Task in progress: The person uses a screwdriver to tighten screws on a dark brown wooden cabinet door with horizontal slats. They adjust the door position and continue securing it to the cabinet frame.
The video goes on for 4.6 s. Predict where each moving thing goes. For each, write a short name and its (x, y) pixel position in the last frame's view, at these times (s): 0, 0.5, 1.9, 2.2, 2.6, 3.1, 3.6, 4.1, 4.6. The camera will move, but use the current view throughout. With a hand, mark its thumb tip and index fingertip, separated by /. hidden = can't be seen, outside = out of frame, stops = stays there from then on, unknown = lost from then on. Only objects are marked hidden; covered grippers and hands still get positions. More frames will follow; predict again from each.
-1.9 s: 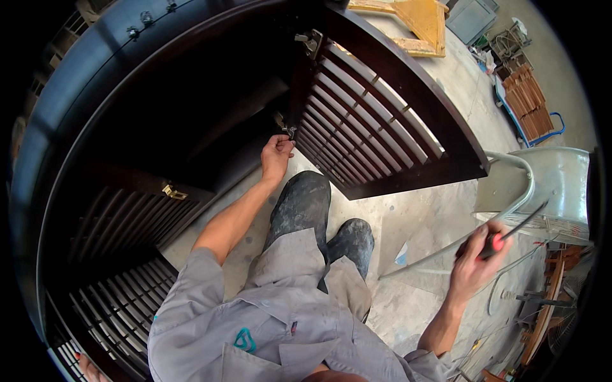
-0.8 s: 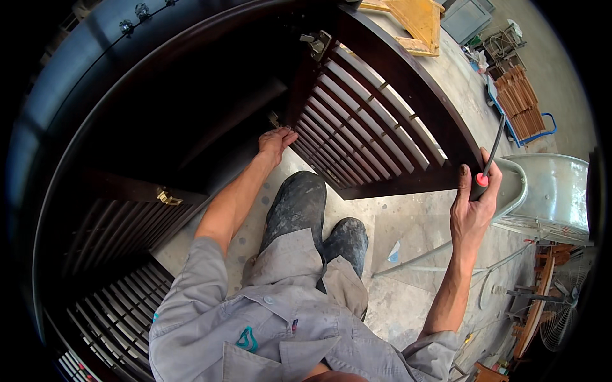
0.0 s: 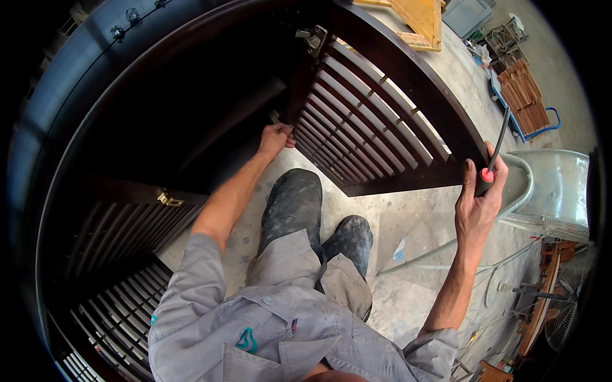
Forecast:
red and black screwdriver: (491, 166) (491, 169) (497, 169) (495, 170) (495, 201) (298, 195) (281, 169) (276, 167) (275, 166)
right hand: (471, 162)/(488, 148) (471, 160)/(489, 146) (468, 158)/(488, 146) (475, 157)/(487, 138) (481, 182)/(506, 171) (298, 194)/(298, 193) (283, 167)/(276, 167) (282, 164)/(270, 163) (280, 164)/(267, 162)

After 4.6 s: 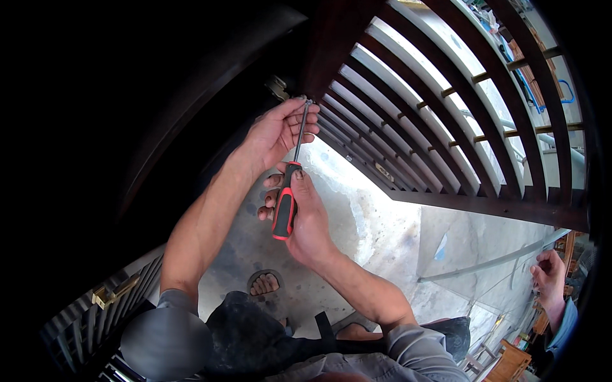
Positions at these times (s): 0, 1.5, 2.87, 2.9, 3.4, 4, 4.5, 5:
right hand: (302, 172)/(277, 167) (299, 169)/(275, 161) (296, 173)/(271, 163) (297, 172)/(271, 163) (296, 171)/(270, 162) (298, 171)/(271, 161) (290, 166)/(282, 164) (290, 167)/(279, 162)

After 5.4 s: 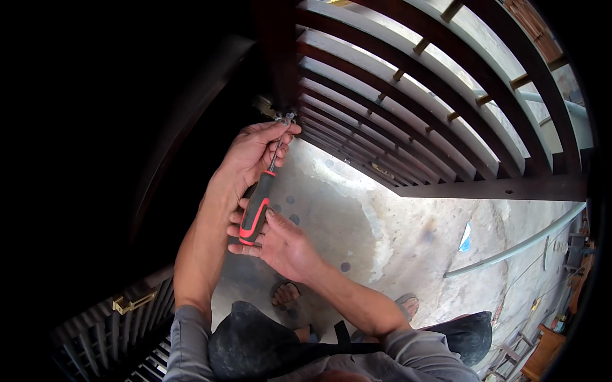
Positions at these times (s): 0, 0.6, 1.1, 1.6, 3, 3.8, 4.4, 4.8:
red and black screwdriver: (266, 183) (274, 183) (277, 181) (295, 209) (305, 205) (309, 203) (308, 208) (315, 210)
left hand: (286, 121)/(297, 130) (286, 119)/(297, 127) (283, 115)/(293, 122) (291, 117)/(290, 117) (289, 111)/(292, 122) (288, 113)/(293, 123) (289, 114)/(294, 122) (288, 117)/(299, 125)
right hand: (273, 206)/(246, 204) (275, 204)/(255, 206) (280, 196)/(261, 201) (298, 227)/(286, 234) (309, 221)/(293, 229) (313, 219)/(296, 227) (312, 220)/(295, 228) (320, 219)/(303, 226)

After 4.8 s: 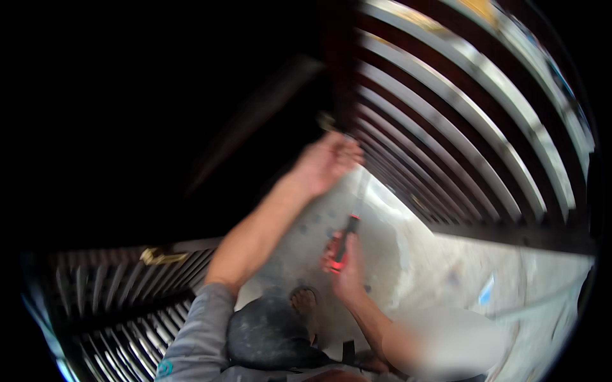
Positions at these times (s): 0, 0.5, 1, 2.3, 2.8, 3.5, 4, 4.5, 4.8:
red and black screwdriver: (351, 225) (359, 222) (349, 218) (347, 237) (359, 236) (363, 231) stops
small metal door catch: hidden hidden hidden (376, 181) (384, 186) stops
left hand: (343, 136)/(352, 145) (349, 138)/(353, 142) (360, 246)/(438, 150) (374, 184)/(382, 176) (376, 180)/(380, 190) (383, 183)/(388, 192) stops
right hand: (353, 235)/(337, 238) (359, 234)/(341, 237) (356, 222)/(339, 225) (351, 251)/(333, 242) (358, 249)/(344, 241) (361, 243)/(347, 236) stops

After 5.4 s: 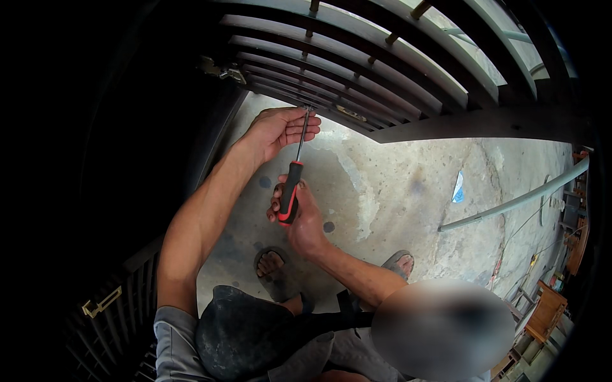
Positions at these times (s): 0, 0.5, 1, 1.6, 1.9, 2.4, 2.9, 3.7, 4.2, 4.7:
red and black screwdriver: (296, 168) (298, 168) (298, 168) (298, 169) (300, 168) (324, 182) (350, 135) (323, 131) (323, 134) (314, 141)
left hand: (303, 108)/(312, 115) (302, 107)/(312, 115) (302, 108)/(311, 114) (302, 108)/(311, 115) (303, 107)/(312, 114) (318, 110)/(327, 114) (279, 151)/(288, 149) (306, 341)/(298, 307) (321, 292)/(297, 284) (306, 327)/(279, 310)
right hand: (303, 182)/(281, 180) (303, 182)/(282, 180) (303, 182)/(283, 180) (303, 183)/(283, 180) (306, 183)/(285, 180) (322, 186)/(321, 193) (348, 132)/(355, 144) (325, 151)/(314, 119) (327, 143)/(320, 130) (319, 162)/(308, 151)

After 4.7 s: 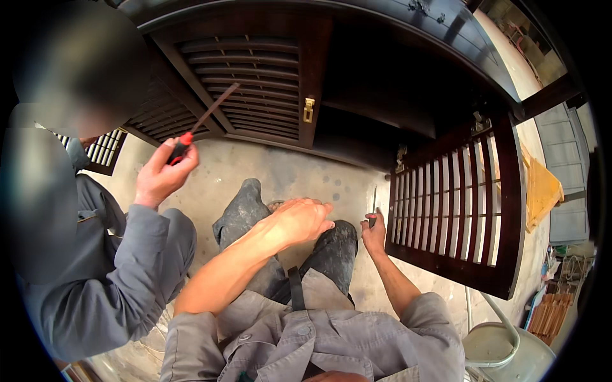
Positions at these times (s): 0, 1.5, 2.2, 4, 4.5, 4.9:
red and black screwdriver: (373, 214) (285, 159) (298, 182) (255, 194) (240, 197) (249, 196)
dark slatted cabinet door with brass latch: (253, 86) (200, 95) (194, 144) (186, 157) (195, 165) (202, 151)
left hand: (326, 224)/(322, 211) (266, 144)/(224, 124) (197, 174)/(187, 158) (193, 197)/(185, 188) (186, 198)/(179, 188) (183, 197)/(173, 185)
right hand: (363, 220)/(365, 213) (276, 180)/(265, 163) (292, 196)/(286, 184) (274, 200)/(261, 186) (261, 200)/(245, 196) (264, 195)/(251, 200)

